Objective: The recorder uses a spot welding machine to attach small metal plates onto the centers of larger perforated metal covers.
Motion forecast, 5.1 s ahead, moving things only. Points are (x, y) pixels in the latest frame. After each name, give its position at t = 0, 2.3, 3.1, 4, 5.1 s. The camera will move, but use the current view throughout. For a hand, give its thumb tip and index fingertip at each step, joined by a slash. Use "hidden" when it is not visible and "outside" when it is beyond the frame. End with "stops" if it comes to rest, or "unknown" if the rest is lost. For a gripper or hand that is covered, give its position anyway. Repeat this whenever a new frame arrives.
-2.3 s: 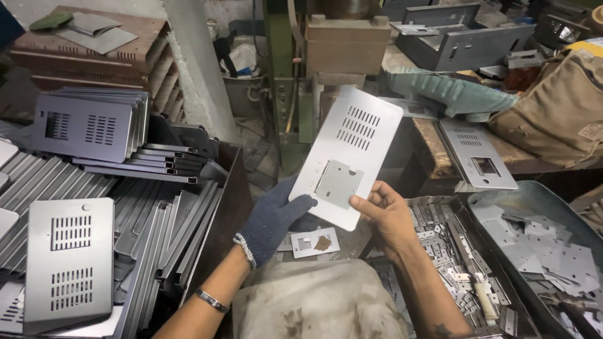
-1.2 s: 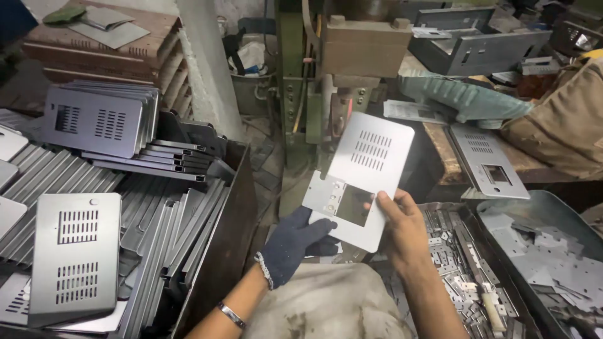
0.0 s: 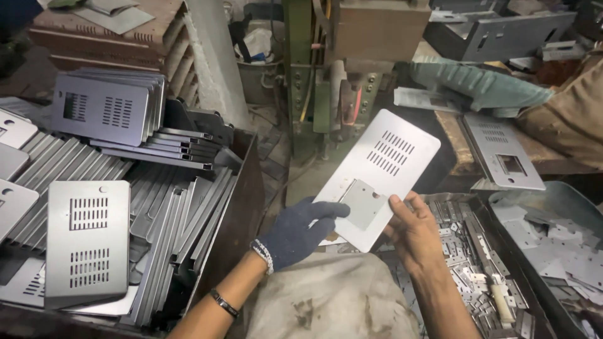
perforated metal cover with square cutout: (88, 241) (58, 189) (298, 176) (269, 152) (261, 157)
left hand: (328, 222)/(341, 211) (46, 168)/(19, 160) (318, 218)/(318, 187) (273, 182)/(283, 172) (270, 189)/(278, 176)

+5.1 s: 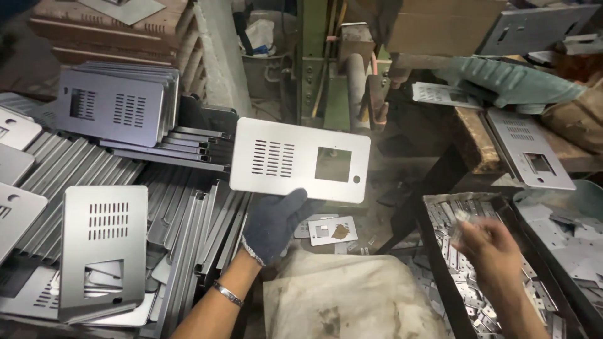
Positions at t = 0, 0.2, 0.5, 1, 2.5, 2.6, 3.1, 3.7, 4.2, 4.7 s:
perforated metal cover with square cutout: (301, 161) (308, 164) (314, 166) (316, 166) (304, 164) (304, 164) (304, 164) (306, 165) (317, 153) (357, 88)
small metal hinge: (463, 219) (389, 183) (343, 184) (340, 188) (331, 182) (331, 181) (332, 182) (335, 182) (346, 169) (391, 99)
left hand: (300, 192)/(307, 178) (305, 195)/(315, 183) (306, 197)/(319, 189) (304, 195)/(317, 187) (291, 190)/(304, 175) (291, 190)/(306, 175) (291, 190)/(304, 174) (294, 191)/(309, 176) (303, 179)/(320, 163) (349, 103)/(359, 99)
right hand: (467, 227)/(469, 223) (399, 190)/(398, 179) (348, 188)/(347, 180) (346, 196)/(345, 187) (354, 198)/(351, 194) (354, 198)/(351, 195) (354, 199)/(353, 194) (357, 198)/(354, 193) (375, 186)/(370, 184) (421, 109)/(414, 112)

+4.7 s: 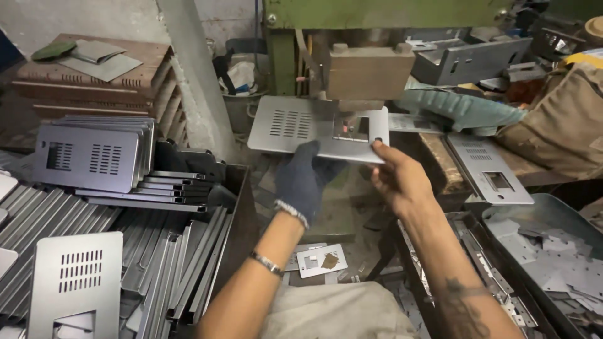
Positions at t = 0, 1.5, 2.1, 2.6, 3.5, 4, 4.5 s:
perforated metal cover with square cutout: (318, 130) (315, 132) (329, 130) (330, 136) (308, 127) (309, 126) (305, 130)
small metal hinge: (351, 137) (342, 136) (356, 137) (349, 136) (334, 134) (335, 133) hidden
left hand: (312, 144)/(321, 140) (281, 140)/(285, 134) (294, 134)/(296, 128) (297, 133)/(299, 129) (273, 131)/(278, 126) stops
right hand: (379, 145)/(374, 147) (374, 142)/(371, 145) (386, 146)/(384, 149) (391, 147)/(385, 150) (361, 144)/(365, 150) stops

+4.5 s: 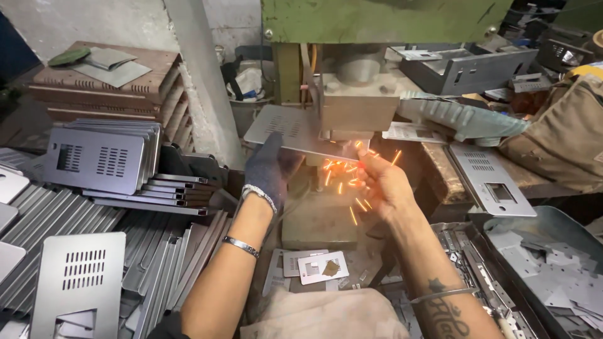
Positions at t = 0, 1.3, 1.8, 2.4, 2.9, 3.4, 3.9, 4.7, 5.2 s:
perforated metal cover with square cutout: (307, 137) hidden hidden (368, 257) (377, 222) (379, 241) (377, 234) (380, 227) (378, 224)
small metal hinge: hidden hidden hidden (348, 280) (352, 269) (355, 259) (353, 248) (355, 241) (353, 239)
small notched square metal plate: hidden hidden hidden (461, 218) (373, 245) (372, 268) (371, 258) (372, 252) (370, 250)
right hand: (364, 153)/(363, 157) (537, 281)/(563, 279) (525, 280)/(543, 271) (472, 231)/(487, 227) (388, 255)/(396, 236) (385, 250)/(386, 237) (388, 242)/(389, 231) (390, 236)/(389, 225) (388, 235)/(386, 223)

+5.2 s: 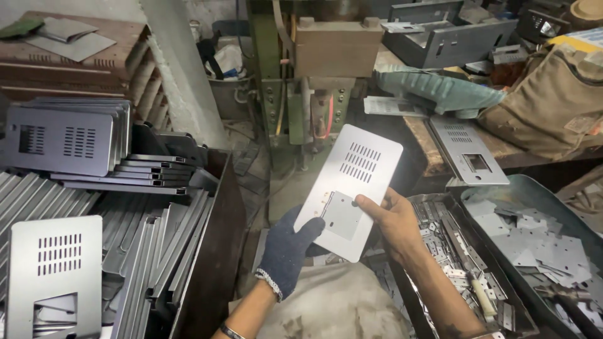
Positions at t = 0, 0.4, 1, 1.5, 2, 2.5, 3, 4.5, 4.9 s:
perforated metal cover with square cutout: (350, 190) (345, 184) (345, 186) (359, 160) (333, 119) (330, 121) (332, 114) (339, 111) (340, 112)
small metal hinge: (326, 206) (322, 198) (321, 199) (333, 171) (315, 128) (313, 124) (312, 120) hidden hidden
small notched square metal plate: (343, 216) (338, 207) (337, 209) (350, 182) (331, 134) (329, 133) (329, 125) (337, 118) (336, 120)
left hand: (319, 223)/(318, 210) (314, 213)/(313, 200) (312, 213)/(313, 199) (324, 185)/(319, 169) (308, 136)/(310, 134) (307, 133)/(309, 131) (300, 131)/(304, 128) (305, 120)/(312, 117) (306, 115)/(316, 119)
right hand: (359, 200)/(359, 190) (356, 194)/(354, 186) (355, 195)/(355, 186) (370, 170)/(370, 160) (346, 116)/(345, 120) (343, 115)/(342, 115) (348, 113)/(346, 112) (355, 106)/(352, 104) (356, 105)/(352, 101)

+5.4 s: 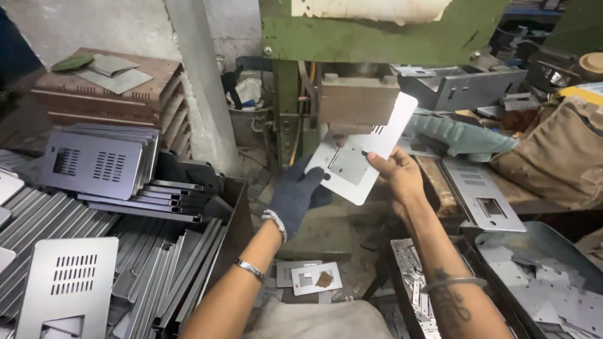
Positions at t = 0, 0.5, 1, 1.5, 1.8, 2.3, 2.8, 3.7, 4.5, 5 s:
perforated metal cover with square cutout: (363, 146) (368, 182) (375, 203) (377, 222) (376, 224) (370, 228) (369, 230) (373, 211) (368, 216) (368, 221)
small metal hinge: (334, 158) (339, 194) (341, 214) (341, 228) (340, 224) (326, 230) (329, 230) (336, 210) (332, 219) (333, 222)
small notched square metal plate: (350, 167) (353, 206) (356, 228) (353, 244) (347, 240) (318, 215) (320, 213) (344, 228) (341, 236) (341, 239)
left hand: (319, 170)/(322, 160) (317, 210)/(324, 197) (317, 231)/(322, 212) (321, 247)/(314, 211) (345, 278)/(324, 212) (298, 211)/(299, 204) (300, 214)/(307, 206) (329, 239)/(311, 208) (328, 246)/(315, 227) (329, 250)/(316, 237)
right hand: (371, 155)/(373, 149) (374, 202)/(380, 193) (377, 229)/(385, 214) (388, 238)/(383, 222) (382, 239)/(378, 226) (376, 246)/(373, 239) (378, 247)/(374, 236) (380, 229)/(380, 211) (375, 233)/(376, 215) (375, 236)/(374, 220)

